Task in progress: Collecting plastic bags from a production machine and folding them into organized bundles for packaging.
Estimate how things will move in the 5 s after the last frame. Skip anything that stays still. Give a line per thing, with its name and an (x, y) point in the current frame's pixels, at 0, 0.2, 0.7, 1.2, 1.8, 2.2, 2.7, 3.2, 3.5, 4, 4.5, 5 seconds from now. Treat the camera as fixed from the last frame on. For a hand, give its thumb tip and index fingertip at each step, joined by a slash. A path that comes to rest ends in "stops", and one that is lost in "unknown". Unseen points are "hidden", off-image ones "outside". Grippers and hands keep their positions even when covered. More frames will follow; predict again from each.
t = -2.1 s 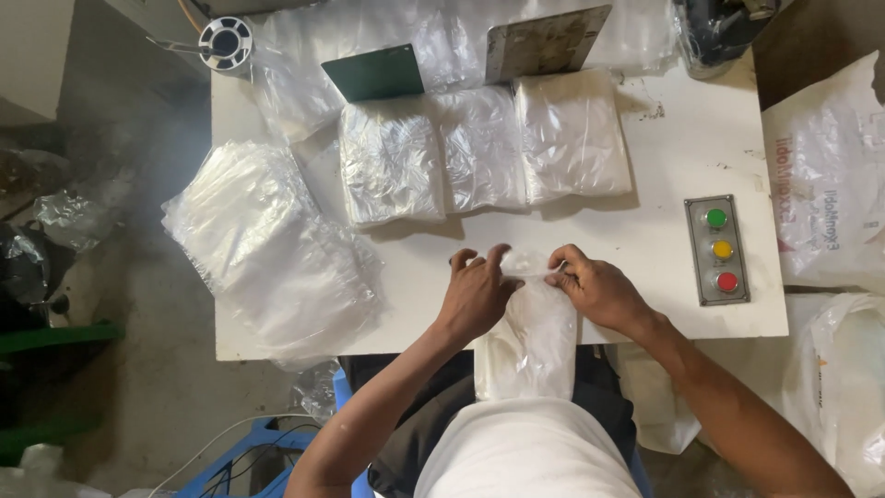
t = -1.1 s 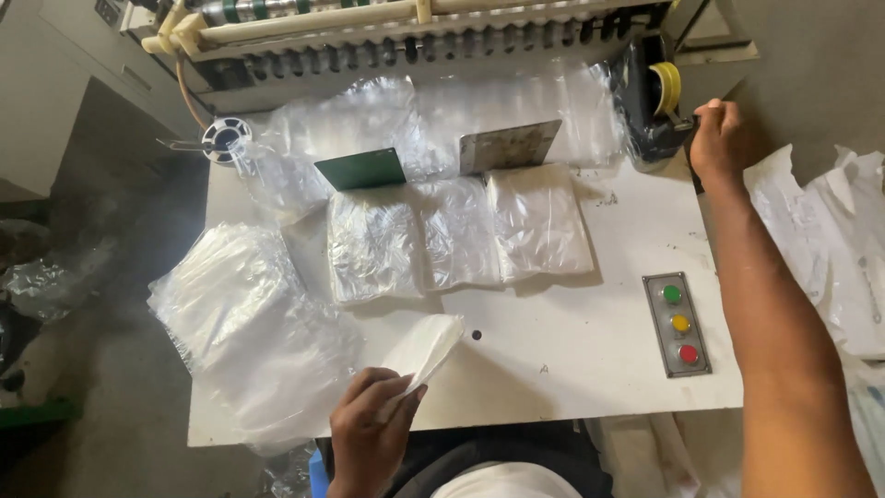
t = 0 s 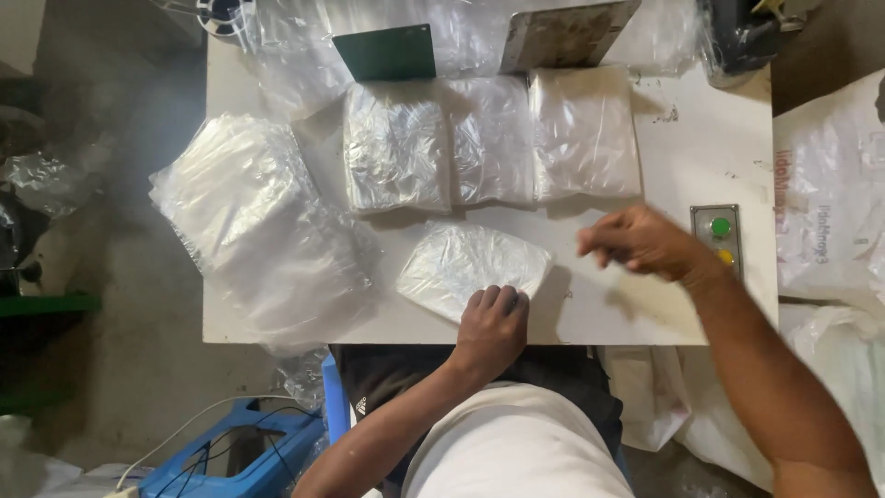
wrapped packet of folded plastic bags: (470, 268) (483, 273) (531, 170) (485, 146) (494, 139) stops
stack of clear plastic bags: (346, 28) (346, 28) (346, 28) (346, 28) outside outside (234, 83) (499, 239) (502, 316) (484, 308) (483, 317) (468, 330)
stack of clear plastic bags: (581, 17) (581, 17) (581, 17) (581, 17) (587, 5) (577, 5) (692, 136) (691, 187) stops
left hand: (511, 303)/(519, 306) (521, 293)/(520, 293) (465, 225)/(460, 188) (414, 142)/(385, 114) (256, 18)/(292, 51) (315, 29)/(304, 45) (271, 166)/(217, 132) (462, 237)/(456, 220) (456, 293)/(466, 277) (457, 290)/(451, 276) (459, 306)/(466, 271) (439, 294)/(433, 278)
right hand: (589, 232)/(589, 247) (530, 274)/(539, 300) (528, 186)/(551, 151) (470, 149)/(490, 105) outside/(690, 18) (623, 22)/(645, 14) (690, 236)/(686, 188) (523, 242)/(523, 214) (604, 292)/(611, 296) (517, 330)/(523, 282) (524, 347)/(516, 314) (536, 330)/(532, 310)

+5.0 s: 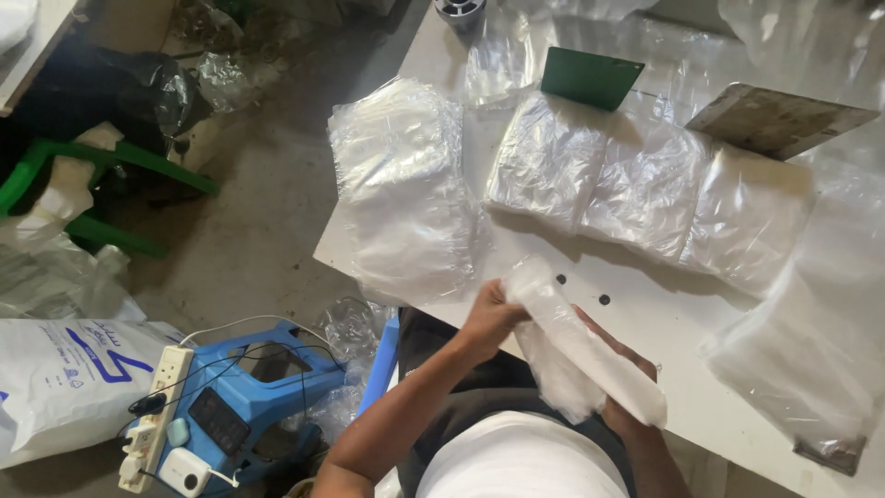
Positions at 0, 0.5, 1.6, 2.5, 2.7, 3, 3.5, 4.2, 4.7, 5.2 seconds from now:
stack of clear plastic bags: (581, 343) (593, 343) (624, 371) (632, 334) (607, 311) (627, 297) (583, 340) (581, 322) (588, 325) (588, 325)
stack of clear plastic bags: (823, 325) (823, 325) (823, 325) (823, 325) (823, 325) (823, 325) (823, 325) (823, 325) (825, 316) outside
clear plastic wrapper bag: hidden (402, 189) (540, 336) (594, 300) (595, 284) (627, 305) (597, 348) (595, 326) (600, 331) (600, 331)
left hand: (541, 303)/(540, 287) (424, 239)/(423, 243) (542, 308)/(537, 300) (574, 340)/(579, 346) (620, 350)/(627, 341) (637, 448)/(654, 446) (574, 323)/(577, 281) (561, 319)/(575, 283) (524, 308)/(532, 291) (685, 400)/(645, 276)
right hand: (614, 380)/(619, 359) (612, 364)/(617, 347) (634, 395)/(638, 378) (626, 350)/(641, 320) (605, 355)/(615, 334) (657, 319)/(641, 344) (619, 305)/(586, 299) (564, 319)/(609, 273) outside outside

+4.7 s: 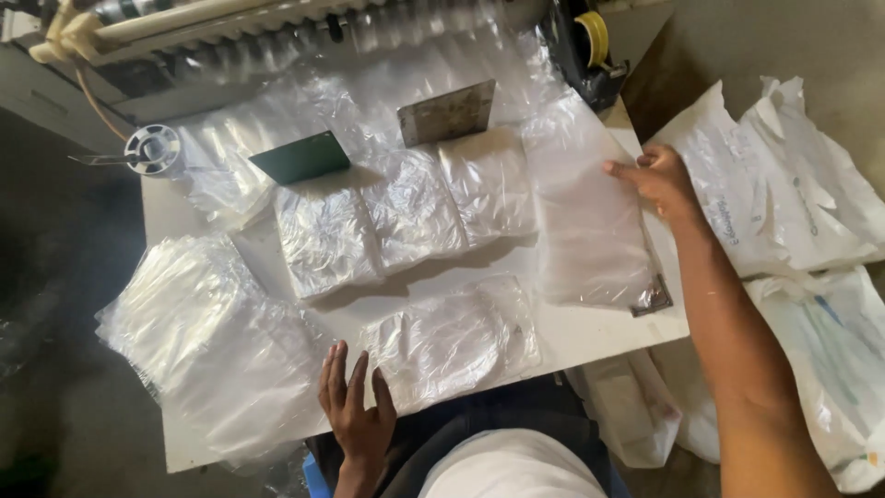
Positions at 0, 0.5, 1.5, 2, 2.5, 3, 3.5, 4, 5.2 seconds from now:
stack of clear plastic bags: (588, 208) (606, 194) (480, 494) (457, 335) (438, 345) (456, 337) (462, 354) (474, 353) (556, 337)
clear plastic wrapper bag: hidden hidden hidden hidden hidden hidden (203, 368) (198, 354) (435, 336)
left hand: (375, 370)/(368, 352) (503, 362)/(403, 299) (463, 453)/(482, 419) (401, 400)/(386, 344) (412, 351)/(380, 325) (422, 358)/(372, 331) (417, 378)/(394, 348) (240, 407)/(240, 414) (404, 335)/(407, 338)
right hand: (605, 166)/(641, 147) (619, 253)/(623, 223) (512, 460)/(448, 461) (477, 355)/(480, 317) (433, 360)/(439, 320) (480, 326)/(511, 293) (469, 363)/(464, 329) (494, 367)/(474, 336) (565, 343)/(558, 314)

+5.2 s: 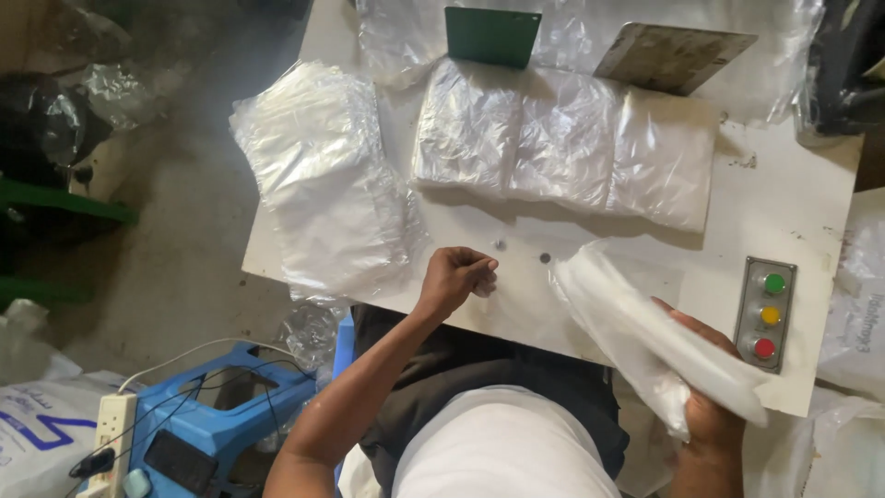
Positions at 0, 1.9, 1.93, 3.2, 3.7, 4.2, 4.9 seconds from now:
stack of clear plastic bags: (650, 339) (545, 261) (542, 264) (564, 296) (565, 343) (565, 348) (507, 254)
clear plastic wrapper bag: (532, 277) (563, 276) (561, 276) (570, 280) (570, 331) (571, 343) (511, 252)
left hand: (497, 261)/(496, 265) (633, 415)/(643, 413) (632, 410)/(642, 408) (540, 320)/(527, 318) (566, 278)/(560, 253) (572, 291)/(564, 286) (513, 288)/(515, 284)
right hand: (666, 349)/(671, 319) (596, 285)/(596, 275) (584, 286)/(585, 273) (558, 313)/(553, 291) (601, 287)/(606, 277) (586, 302)/(598, 312) outside

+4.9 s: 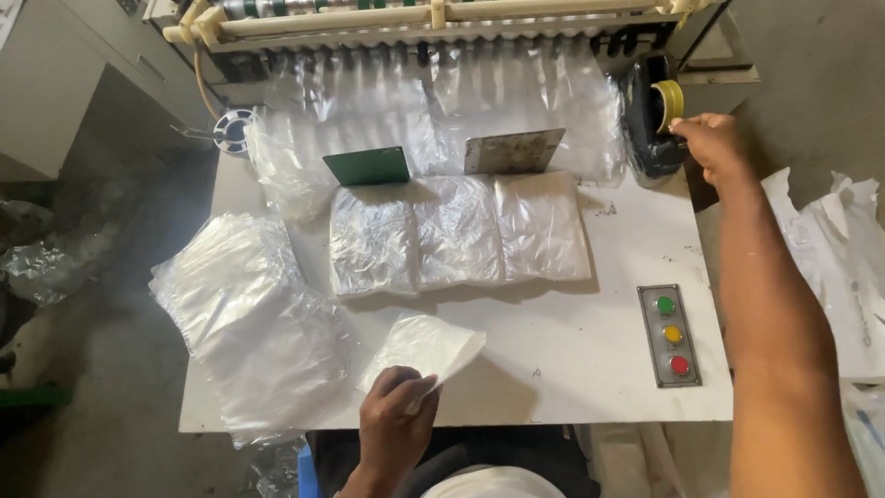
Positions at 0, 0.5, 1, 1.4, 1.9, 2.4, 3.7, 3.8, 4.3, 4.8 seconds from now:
stack of clear plastic bags: (426, 353) (441, 343) (455, 361) (477, 368) (451, 234) (460, 236) stops
clear plastic wrapper bag: (426, 353) (441, 343) (455, 361) (477, 368) (451, 234) (460, 236) stops
stack of clear plastic bags: (346, 122) (346, 122) (346, 122) (346, 122) (346, 122) (346, 122) (354, 133) (347, 139) (355, 141) (206, 147)
stack of clear plastic bags: (526, 111) (526, 111) (526, 111) (526, 111) (526, 111) (526, 111) (533, 119) (525, 122) (528, 120) (617, 142)
left hand: (435, 386)/(435, 382) (472, 379)/(470, 373) (488, 381)/(490, 380) (475, 436)/(465, 400) (438, 370)/(410, 335) (320, 292)/(293, 274) (239, 132)/(300, 159) (241, 139)/(298, 157) (302, 124)/(321, 147) (254, 165)/(200, 184)
right hand: (674, 123)/(676, 133) (632, 217)/(634, 221) (502, 362)/(511, 382) (540, 358)/(489, 349) (437, 241)/(444, 197) (579, 223)/(586, 210) (613, 162)/(628, 163) (619, 155)/(627, 158) (553, 126)/(596, 117) (642, 184)/(659, 172)

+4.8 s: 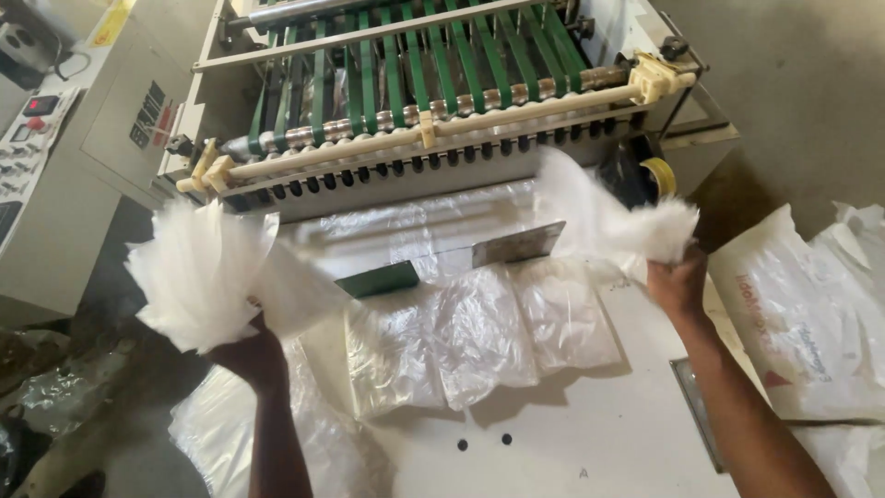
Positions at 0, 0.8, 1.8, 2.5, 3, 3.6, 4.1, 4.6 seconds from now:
stack of clear plastic bags: (221, 277) (487, 368) (514, 445) outside outside (731, 429) outside outside
stack of clear plastic bags: (615, 221) (629, 365) stops
clear plastic wrapper bag: hidden hidden (266, 447) (266, 447) (265, 463) (508, 465) (467, 482) outside
left hand: (268, 290)/(217, 316) (469, 482)/(449, 435) (449, 487)/(443, 471) (313, 496)/outside outside (475, 463)/(496, 464) outside/(453, 493) outside
right hand: (648, 254)/(662, 240) (531, 439)/(534, 398) (542, 489)/(529, 466) outside/(537, 493) outside (728, 453)/(741, 436) outside outside

